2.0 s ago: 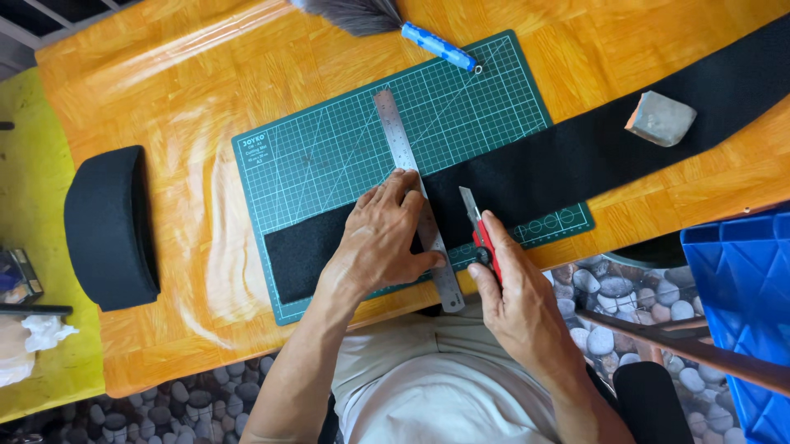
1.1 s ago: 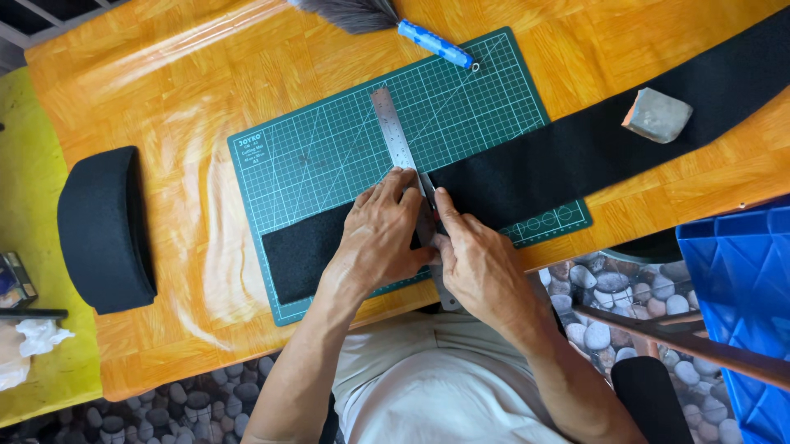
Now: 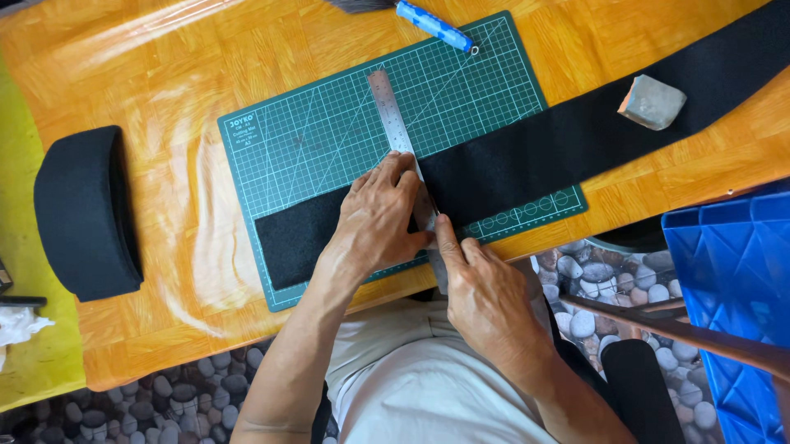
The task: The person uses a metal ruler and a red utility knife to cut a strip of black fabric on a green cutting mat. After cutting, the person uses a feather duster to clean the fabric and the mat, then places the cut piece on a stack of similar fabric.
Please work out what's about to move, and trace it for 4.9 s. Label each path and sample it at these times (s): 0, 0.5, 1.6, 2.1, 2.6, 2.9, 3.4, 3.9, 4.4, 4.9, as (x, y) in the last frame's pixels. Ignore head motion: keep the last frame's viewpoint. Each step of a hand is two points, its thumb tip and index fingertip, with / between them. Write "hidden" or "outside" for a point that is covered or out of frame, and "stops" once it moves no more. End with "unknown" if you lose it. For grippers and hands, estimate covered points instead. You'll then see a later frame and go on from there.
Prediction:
red utility knife: (436, 216) (447, 242) (458, 207) (436, 194) (426, 182) (423, 184) (432, 212) (444, 238) (450, 254) (492, 258)
right hand: (463, 280)/(442, 218) (474, 311)/(452, 246) (463, 239)/(458, 179) (444, 223)/(441, 164) (440, 231)/(430, 170) (442, 238)/(429, 176) (455, 269)/(439, 208) (464, 299)/(451, 236) (475, 318)/(457, 251) (489, 292)/(505, 223)

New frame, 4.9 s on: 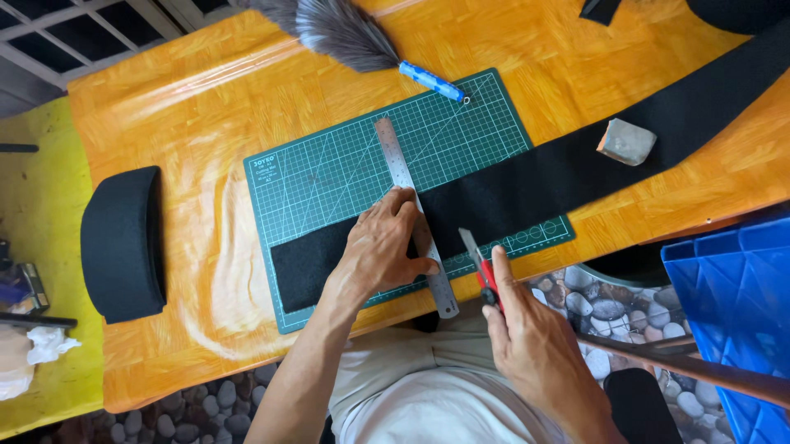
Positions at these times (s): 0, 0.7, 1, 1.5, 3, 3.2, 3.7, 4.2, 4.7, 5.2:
red utility knife: (486, 279) (485, 230) (490, 216) (482, 212) (466, 221) (465, 221) (444, 229) (433, 226) (424, 214) (429, 229)
right hand: (485, 311)/(497, 247) (487, 251)/(488, 224) (466, 242)/(496, 206) (454, 243)/(489, 205) (438, 259)/(473, 204) (440, 261)/(474, 204) (448, 252)/(443, 203) (442, 250)/(432, 203) (439, 260)/(424, 207) (446, 278)/(430, 227)

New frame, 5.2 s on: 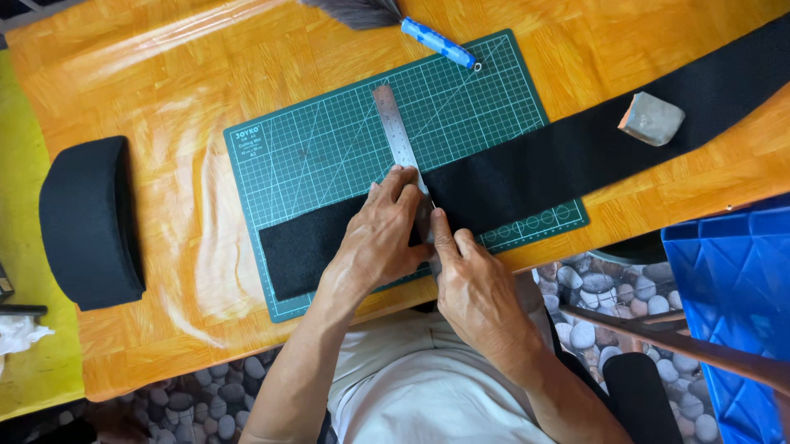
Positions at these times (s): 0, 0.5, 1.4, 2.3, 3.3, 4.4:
red utility knife: (433, 213) (445, 246) (456, 272) (481, 227) stops
right hand: (451, 267)/(435, 211) (464, 308)/(452, 248) (476, 341)/(464, 277) (448, 277)/(495, 200) (450, 276)/(488, 202) (450, 276)/(488, 202)

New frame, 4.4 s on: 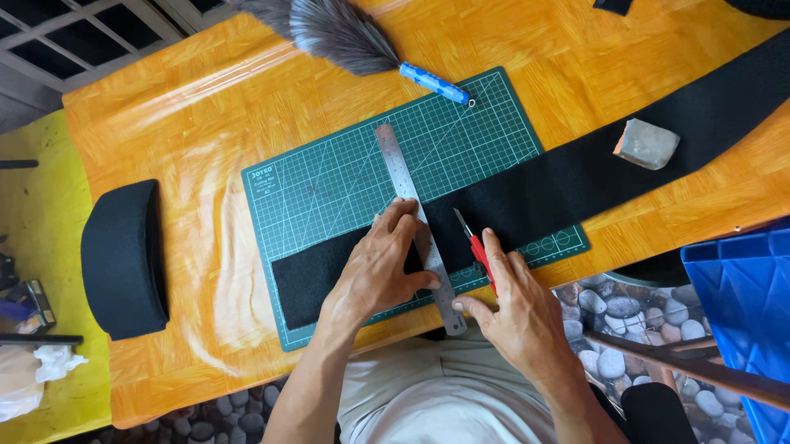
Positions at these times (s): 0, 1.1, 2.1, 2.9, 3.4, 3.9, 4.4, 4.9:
red utility knife: (479, 252) (465, 241) (428, 227) (444, 262) (467, 272) (435, 239) (428, 233) (441, 257)
right hand: (454, 305)/(488, 231) (466, 269)/(470, 215) (446, 280)/(432, 222) (468, 325)/(449, 265) (471, 307)/(467, 246) (447, 271)/(436, 219) (446, 287)/(432, 229) (462, 315)/(446, 258)

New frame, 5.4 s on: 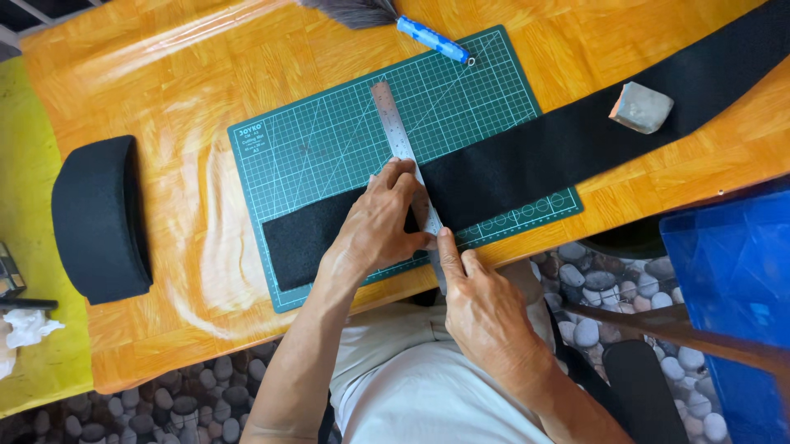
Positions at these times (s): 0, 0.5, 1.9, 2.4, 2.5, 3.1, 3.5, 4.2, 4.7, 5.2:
red utility knife: (442, 228) (445, 241) (439, 197) (433, 190) (434, 193) (425, 185) (426, 194) (446, 238) (449, 209) (427, 185)
right hand: (463, 292)/(446, 231) (468, 303)/(451, 242) (450, 224)/(440, 170) (442, 222)/(435, 166) (444, 222)/(436, 168) (440, 238)/(427, 180) (444, 253)/(430, 192) (467, 299)/(452, 240) (460, 239)/(448, 181) (440, 215)/(427, 161)

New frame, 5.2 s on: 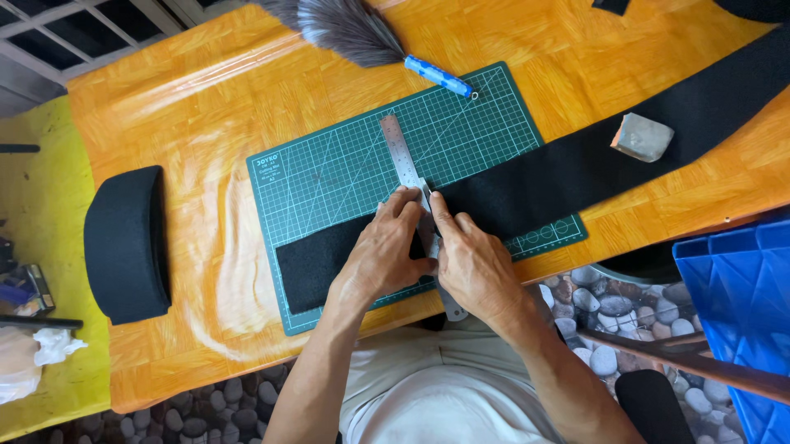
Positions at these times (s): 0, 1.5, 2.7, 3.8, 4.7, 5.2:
red utility knife: (433, 215) (451, 97) (457, 213) (434, 228) (433, 221) (436, 227)
right hand: (445, 243)/(433, 191) (428, 105)/(448, 86) (458, 230)/(456, 177) (453, 280)/(440, 222) (448, 259)/(433, 203) (454, 279)/(439, 221)

